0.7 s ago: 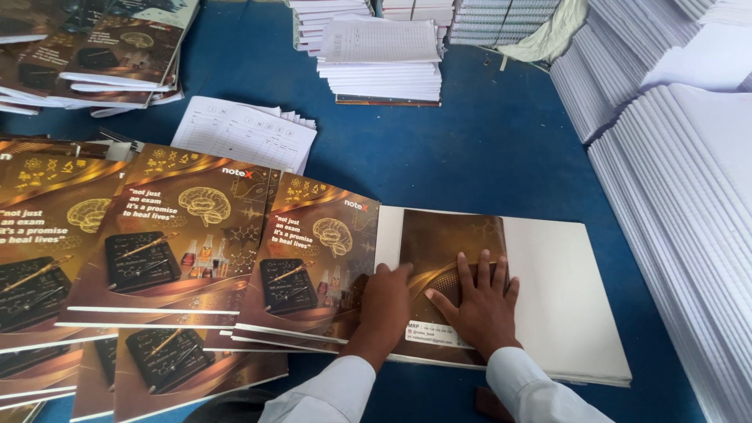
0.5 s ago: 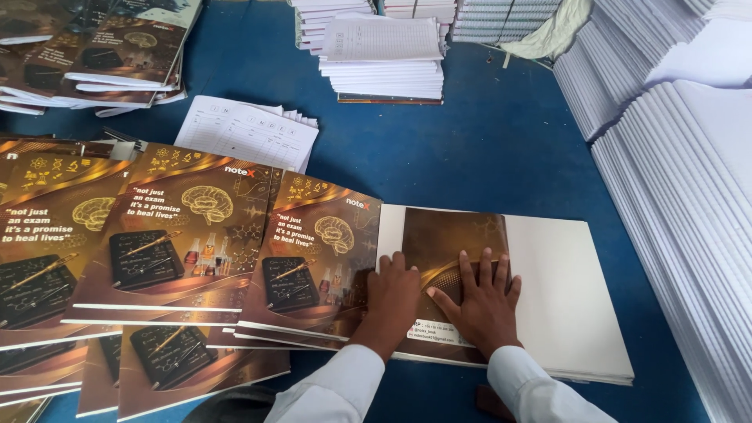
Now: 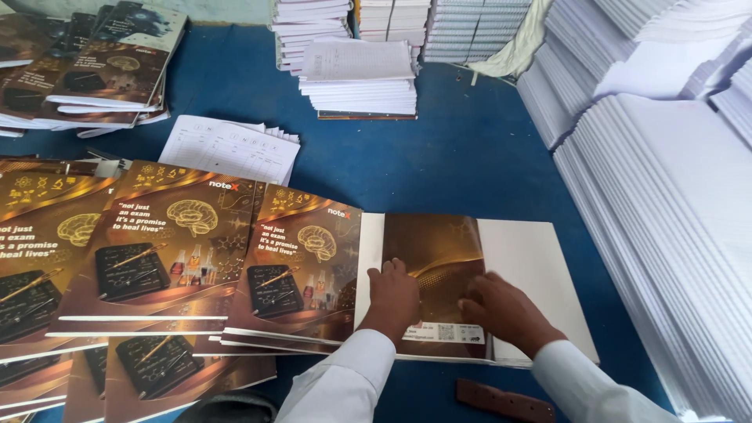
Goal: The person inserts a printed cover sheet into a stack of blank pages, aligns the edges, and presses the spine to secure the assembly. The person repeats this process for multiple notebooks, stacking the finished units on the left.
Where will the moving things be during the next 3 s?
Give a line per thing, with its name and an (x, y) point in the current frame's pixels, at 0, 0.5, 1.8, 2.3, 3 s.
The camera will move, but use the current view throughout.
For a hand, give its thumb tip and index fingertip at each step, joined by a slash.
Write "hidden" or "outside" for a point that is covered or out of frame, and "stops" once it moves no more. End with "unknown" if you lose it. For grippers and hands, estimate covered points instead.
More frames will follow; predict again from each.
brown wooden pressing block: (503, 401) (485, 403) (471, 222) (476, 232) (500, 361)
left hand: (413, 319)/(403, 288) (411, 301)/(420, 269) (413, 301)/(420, 267) (417, 296)/(423, 269) (416, 286)/(420, 269)
right hand: (462, 302)/(473, 303) (487, 409)/(488, 387) (488, 238)/(474, 217) (490, 246)/(476, 228) (500, 361)/(482, 344)

